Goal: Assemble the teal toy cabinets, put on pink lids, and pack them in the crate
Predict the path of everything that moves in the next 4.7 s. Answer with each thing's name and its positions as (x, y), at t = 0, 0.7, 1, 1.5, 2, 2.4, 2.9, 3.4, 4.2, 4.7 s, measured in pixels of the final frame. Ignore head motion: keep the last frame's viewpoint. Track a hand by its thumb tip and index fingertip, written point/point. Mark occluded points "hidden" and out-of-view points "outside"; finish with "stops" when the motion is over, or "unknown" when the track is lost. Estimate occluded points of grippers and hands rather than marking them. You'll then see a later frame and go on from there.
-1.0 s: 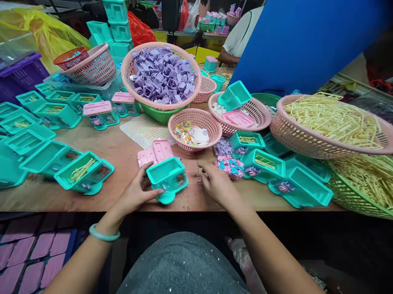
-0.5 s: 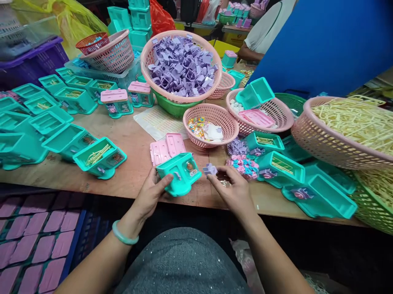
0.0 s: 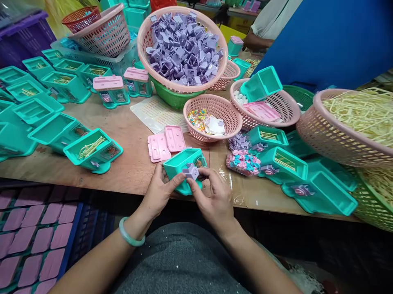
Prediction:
teal toy cabinet: (184, 168) (185, 168) (184, 168) (186, 169) (187, 168) (187, 168) (191, 173) (191, 173) (190, 174) (186, 169)
small purple plastic part: (192, 171) (196, 172) (192, 175) (191, 177) (191, 178) (189, 182) (194, 190) (194, 189) (192, 190) (185, 177)
left hand: (186, 171)/(176, 160) (184, 172)/(175, 162) (183, 172)/(175, 163) (183, 174)/(174, 166) (184, 176)/(175, 166) (183, 183)/(175, 167) (190, 191)/(180, 167) (188, 191)/(182, 166) (190, 198)/(182, 161) (184, 172)/(179, 157)
right hand: (191, 178)/(194, 173) (192, 178)/(196, 181) (194, 182)/(197, 171) (190, 183)/(193, 175) (187, 186)/(195, 178) (187, 189)/(192, 181) (193, 198)/(210, 162) (195, 196)/(197, 171) (193, 196)/(195, 174) (187, 176)/(187, 152)

